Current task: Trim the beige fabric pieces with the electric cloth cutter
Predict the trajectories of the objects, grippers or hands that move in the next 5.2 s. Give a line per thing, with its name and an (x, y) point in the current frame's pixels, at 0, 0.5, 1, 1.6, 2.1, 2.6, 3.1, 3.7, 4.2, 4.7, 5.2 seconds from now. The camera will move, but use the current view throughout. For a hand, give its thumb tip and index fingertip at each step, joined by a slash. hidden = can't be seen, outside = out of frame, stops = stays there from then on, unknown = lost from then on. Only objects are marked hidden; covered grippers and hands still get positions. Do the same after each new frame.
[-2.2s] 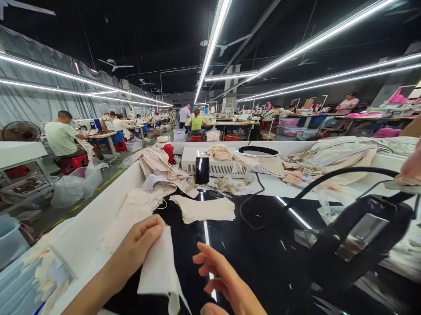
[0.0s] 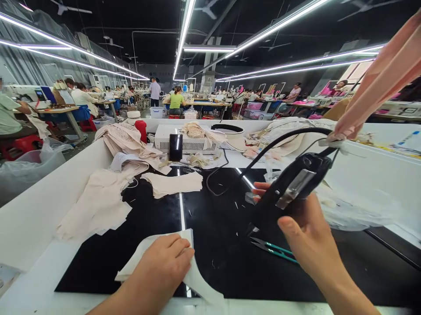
beige fabric piece: (174, 262) (174, 263) (171, 264) (168, 264) (167, 265) (167, 266) (167, 266) (165, 266) (164, 267) (156, 254) (141, 246)
black electric cloth cutter: (289, 192) (239, 187) (220, 182) (218, 182) (216, 181) (216, 181) (215, 181) (211, 182) (206, 183) (223, 179) (251, 203)
left hand: (185, 255)/(193, 256) (193, 253)/(195, 245) (191, 254)/(195, 245) (190, 254)/(194, 244) (189, 255)/(192, 243) (188, 255)/(192, 243) (187, 257)/(190, 243) (187, 256)/(190, 243) (187, 257)/(190, 244) (174, 241)/(179, 230) (193, 274)/(199, 268)
right hand: (275, 210)/(268, 184) (222, 196)/(229, 184) (208, 191)/(215, 179) (204, 194)/(213, 180) (202, 195)/(212, 181) (202, 194)/(212, 180) (202, 192)/(212, 181) (197, 193)/(208, 180) (194, 196)/(205, 181) (205, 191)/(219, 178) (229, 218)/(239, 196)

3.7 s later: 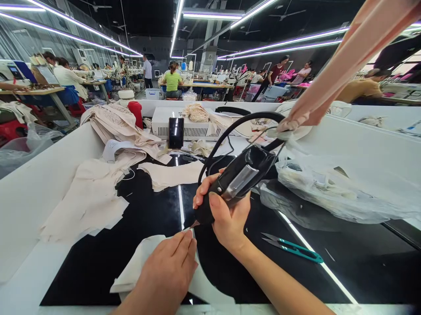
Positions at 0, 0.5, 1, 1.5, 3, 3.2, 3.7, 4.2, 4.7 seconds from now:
beige fabric piece: (169, 266) (167, 267) (158, 253) (141, 248) (143, 243) (143, 240) (145, 235) stops
black electric cloth cutter: (236, 182) (231, 184) (260, 179) (297, 216) (283, 221) (286, 220) (285, 210) (248, 204) (264, 207)
left hand: (193, 256)/(195, 239) (193, 257)/(195, 240) (178, 239)/(182, 225) (201, 276)/(206, 268) (191, 264)/(198, 256) (186, 266)/(193, 257) (181, 263)/(189, 253) stops
right hand: (209, 192)/(221, 174) (205, 196)/(218, 176) (223, 192)/(239, 173) (258, 229)/(268, 197) (246, 232)/(254, 205) (247, 234)/(256, 208) (244, 224)/(253, 199) (214, 212)/(227, 190) (227, 215)/(240, 195)

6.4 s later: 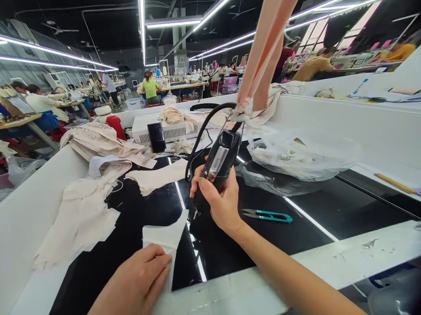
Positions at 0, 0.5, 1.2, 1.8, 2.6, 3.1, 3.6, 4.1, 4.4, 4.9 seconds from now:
beige fabric piece: (150, 255) (160, 270) (162, 276) (162, 275) (159, 276) (158, 275) (158, 277) (158, 280) (159, 282) (163, 271)
black electric cloth cutter: (216, 170) (207, 178) (200, 176) (203, 176) (199, 180) (195, 175) (196, 180) (193, 187) (190, 191) (200, 177)
right hand: (194, 177)/(207, 169) (184, 190)/(197, 180) (177, 187)/(191, 173) (179, 188)/(192, 174) (175, 191)/(189, 180) (173, 187)/(186, 176) (172, 190)/(185, 179) (168, 202)/(181, 182) (167, 203)/(179, 187) (175, 195)/(190, 179)

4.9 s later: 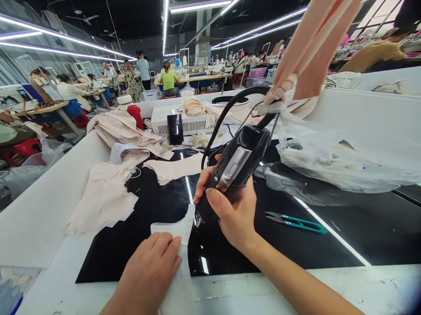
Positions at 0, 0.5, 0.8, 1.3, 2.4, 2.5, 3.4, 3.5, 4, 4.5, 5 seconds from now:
beige fabric piece: (178, 258) (174, 246) (174, 251) (174, 252) (176, 253) (176, 253) (182, 251) (182, 251) (182, 252) (184, 251) (173, 241)
black electric cloth cutter: (232, 171) (241, 185) (256, 201) (263, 190) (213, 169) (218, 170) (225, 175) (222, 177) (219, 181) (238, 183) (277, 202)
left hand: (171, 251)/(181, 242) (167, 232)/(183, 229) (181, 224)/(189, 221) (174, 232)/(185, 225) (173, 230)/(186, 225) (173, 231)/(186, 225) (183, 241)/(191, 237) (182, 241)/(191, 237) (175, 240)/(189, 239) (175, 242)/(188, 239) (193, 253)/(200, 251)
right hand: (205, 187)/(219, 173) (212, 203)/(219, 180) (225, 221)/(228, 189) (224, 206)/(230, 177) (186, 177)/(200, 165) (187, 179)/(202, 167) (195, 183)/(210, 171) (194, 185)/(208, 172) (192, 188)/(207, 175) (207, 193)/(220, 179) (238, 218)/(249, 190)

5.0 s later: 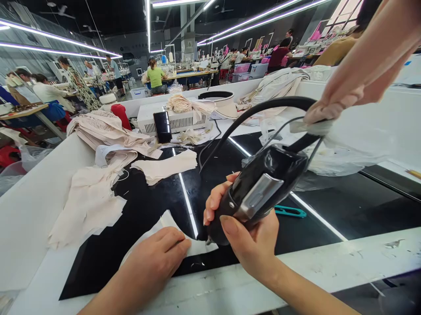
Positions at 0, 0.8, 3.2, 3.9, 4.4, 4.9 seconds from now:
beige fabric piece: (164, 241) (163, 242) (168, 252) (170, 258) (172, 264) (174, 265)
black electric cloth cutter: (258, 192) (230, 188) (271, 155) stops
teal thread snips: (284, 210) (284, 210) (273, 203) (236, 231) (191, 233) (190, 233)
left hand: (185, 251)/(192, 248) (183, 251)/(193, 247) (181, 215)/(174, 216) (181, 219)/(179, 223) (187, 227)/(183, 229) (187, 228)/(182, 229)
right hand: (219, 213)/(231, 183) (195, 201)/(210, 179) (266, 206)/(261, 197) (233, 233)/(223, 230) (193, 235)/(184, 239) (190, 234)/(186, 246)

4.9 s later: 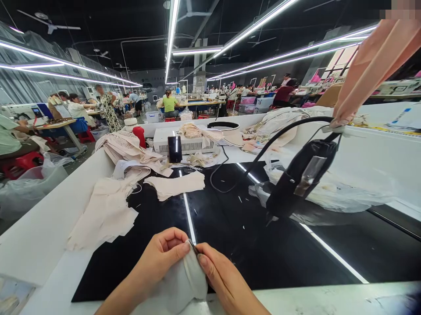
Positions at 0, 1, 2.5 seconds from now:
right hand: (196, 252)/(192, 267) (198, 255)/(197, 275) unknown

